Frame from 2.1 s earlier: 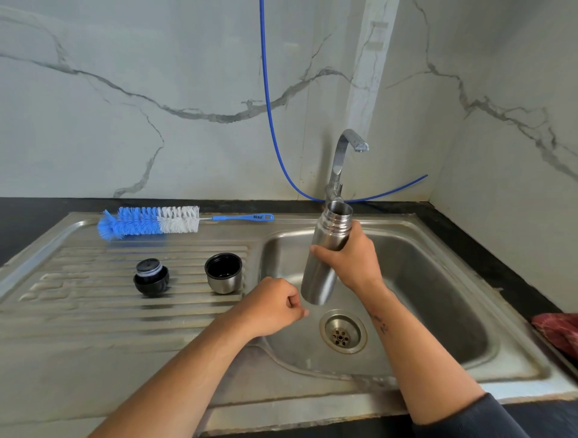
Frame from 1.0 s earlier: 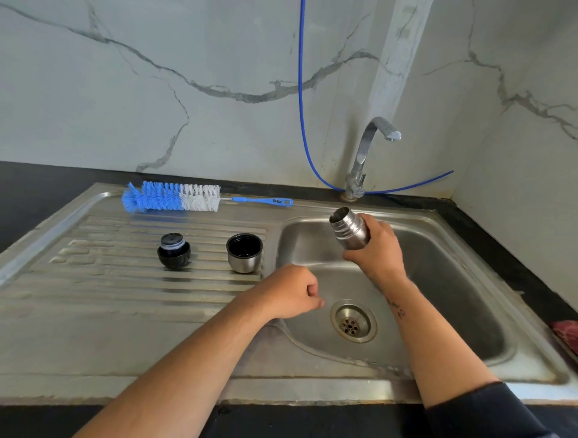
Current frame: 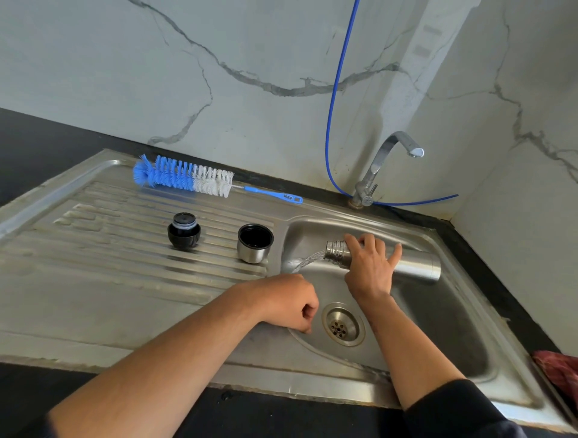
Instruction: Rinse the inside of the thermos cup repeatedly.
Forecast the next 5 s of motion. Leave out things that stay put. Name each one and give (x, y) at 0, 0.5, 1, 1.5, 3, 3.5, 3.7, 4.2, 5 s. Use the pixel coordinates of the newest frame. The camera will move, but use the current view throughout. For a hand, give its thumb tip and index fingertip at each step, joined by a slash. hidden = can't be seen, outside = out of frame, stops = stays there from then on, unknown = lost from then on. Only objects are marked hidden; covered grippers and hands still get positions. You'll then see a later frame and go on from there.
stainless steel thermos bottle: (383, 259) (377, 257) (362, 253) (368, 254) (327, 231) (326, 230) (327, 231) (325, 230) (360, 211)
left hand: (310, 327)/(302, 323) (309, 329)/(303, 326) (310, 329)/(304, 326) (309, 328)/(302, 325) (337, 260)/(321, 230) (335, 259)/(316, 229) (335, 260)/(316, 229) (333, 260)/(314, 231) (373, 224)/(357, 216)
right hand: (362, 272)/(348, 239) (355, 271)/(338, 242) (339, 276)/(324, 249) (343, 272)/(327, 246) (371, 198)/(376, 196) (367, 188)/(365, 195) (361, 189)/(359, 194) (379, 224)/(381, 213) (377, 223)/(356, 234)

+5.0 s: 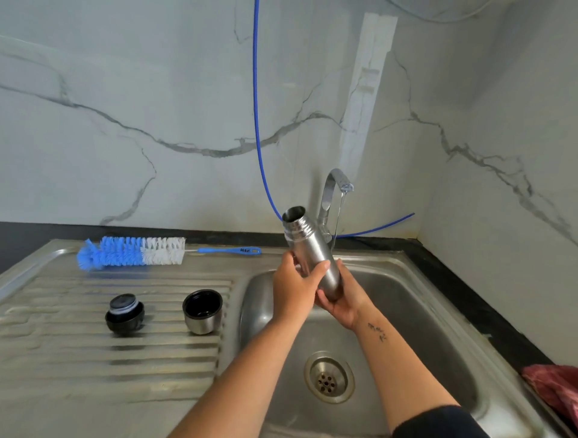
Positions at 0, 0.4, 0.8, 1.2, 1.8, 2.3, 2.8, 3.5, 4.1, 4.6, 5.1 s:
stainless steel thermos bottle: (312, 252) (303, 256) (324, 253) (337, 252) (329, 255) (321, 263) (321, 266) (323, 274) (315, 266) (314, 269) (321, 265)
left hand: (324, 264)/(307, 258) (287, 247)/(280, 248) (289, 259)/(286, 264) (297, 262)/(299, 268) (281, 251)/(288, 259) (285, 256)/(284, 256) (286, 255)/(285, 253) (288, 254)/(291, 263) (280, 247)/(284, 253) (281, 249)/(284, 254) (272, 245)/(282, 257)
right hand: (334, 259)/(318, 274) (339, 249)/(335, 264) (363, 230)/(364, 240) (374, 224)/(376, 230) (369, 235)/(371, 234) (308, 248)/(303, 251) (313, 248)/(309, 257) (325, 247)/(320, 265) (301, 247)/(297, 259) (310, 249)/(307, 265) (369, 248)/(358, 247)

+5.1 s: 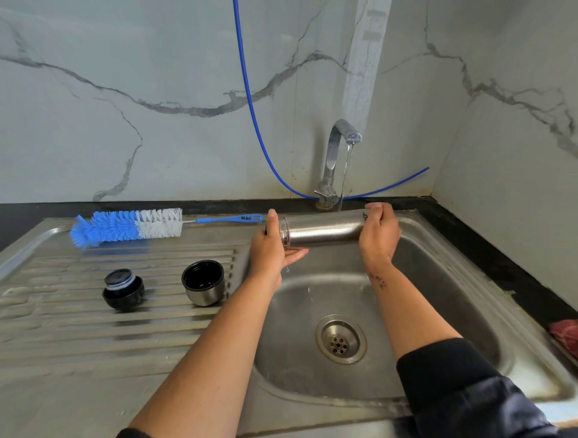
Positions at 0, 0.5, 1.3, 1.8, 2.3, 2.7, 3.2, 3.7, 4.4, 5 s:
stainless steel thermos bottle: (327, 228) (314, 229) (323, 231) (325, 234) (328, 230) (323, 235) (322, 235) (326, 235) (340, 216) (318, 220)
left hand: (273, 210)/(285, 223) (266, 209)/(275, 220) (278, 212)/(284, 222) (283, 218)/(287, 223) (276, 216)/(288, 227) (279, 217)/(286, 225) (281, 214)/(287, 221) (282, 217)/(289, 223) (274, 221)/(294, 240) (268, 234)/(277, 236)
right hand: (379, 208)/(367, 207) (322, 212)/(319, 223) (310, 210)/(305, 221) (329, 211)/(327, 230) (370, 210)/(367, 213) (308, 210)/(311, 232) (319, 211)/(321, 233) (334, 210)/(334, 228) (353, 192)/(382, 195) (342, 194)/(356, 205)

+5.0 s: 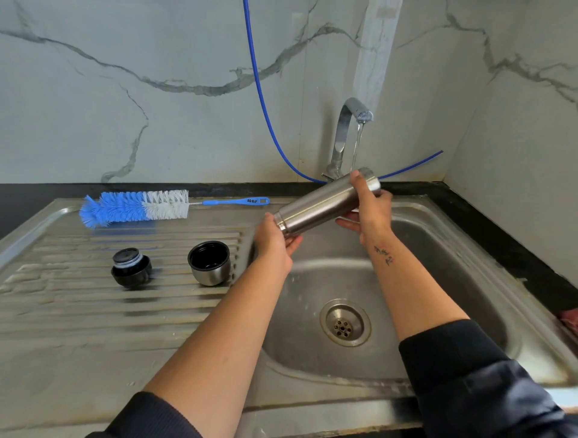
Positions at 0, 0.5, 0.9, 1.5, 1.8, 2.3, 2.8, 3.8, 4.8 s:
stainless steel thermos bottle: (325, 203) (298, 202) (299, 202) (303, 204) (302, 206) (306, 229) (306, 230) (304, 218) (315, 202)
left hand: (274, 216)/(284, 219) (236, 221)/(246, 218) (238, 220)/(251, 218) (243, 224)/(254, 221) (243, 218)/(255, 219) (257, 211)/(262, 215) (258, 209)/(263, 214) (253, 207)/(261, 213) (317, 247)/(298, 212)
right hand: (351, 176)/(365, 188) (328, 176)/(330, 192) (326, 177)/(335, 190) (323, 176)/(346, 194) (322, 180)/(336, 184) (348, 195)/(356, 196) (325, 181)/(327, 177) (329, 204)/(339, 227) (287, 199)/(330, 184)

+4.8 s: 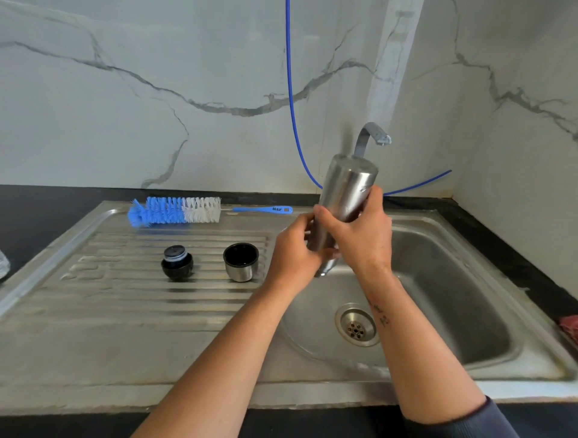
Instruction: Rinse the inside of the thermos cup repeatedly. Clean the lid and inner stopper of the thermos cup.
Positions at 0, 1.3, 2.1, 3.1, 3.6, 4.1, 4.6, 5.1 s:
stainless steel thermos bottle: (340, 212) (189, 202) (69, 211) (63, 215) stops
steel cup lid with black interior: (241, 262) (241, 262) (241, 262) (241, 262) (239, 263) (271, 238) (286, 235) (294, 234)
left hand: (340, 251)/(324, 221) (191, 252)/(161, 219) (86, 245)/(58, 220) (60, 231)/(2, 205) (177, 225)/(147, 207) (247, 210)/(248, 220) (269, 224)/(277, 230) (278, 221)/(285, 228)
right hand: (318, 208)/(354, 197) (129, 193)/(181, 170) (11, 204)/(64, 182) (41, 219)/(124, 170) (215, 276)/(248, 237) (258, 242)/(291, 211) (284, 239)/(301, 213) (364, 182)/(365, 182)

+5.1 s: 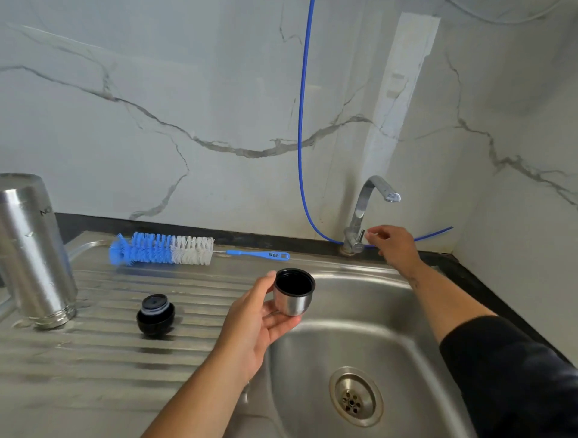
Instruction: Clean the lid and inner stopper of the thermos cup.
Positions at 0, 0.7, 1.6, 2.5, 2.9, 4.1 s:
steel cup lid with black interior: (294, 291) (295, 296) (269, 285) (263, 281) (290, 304) (366, 282)
blue and white bottle brush: (192, 250) (192, 250) (192, 250) (228, 239) (428, 200) (478, 213)
left hand: (278, 276)/(284, 283) (280, 280)/(286, 284) (251, 272)/(258, 278) (246, 271)/(256, 275) (280, 283)/(292, 294) (357, 265)/(362, 274)
right hand: (368, 234)/(368, 234) (350, 236)/(348, 238) (377, 230)/(379, 239) (289, 267)/(295, 279) (414, 266)/(389, 278) (441, 276)/(420, 266)

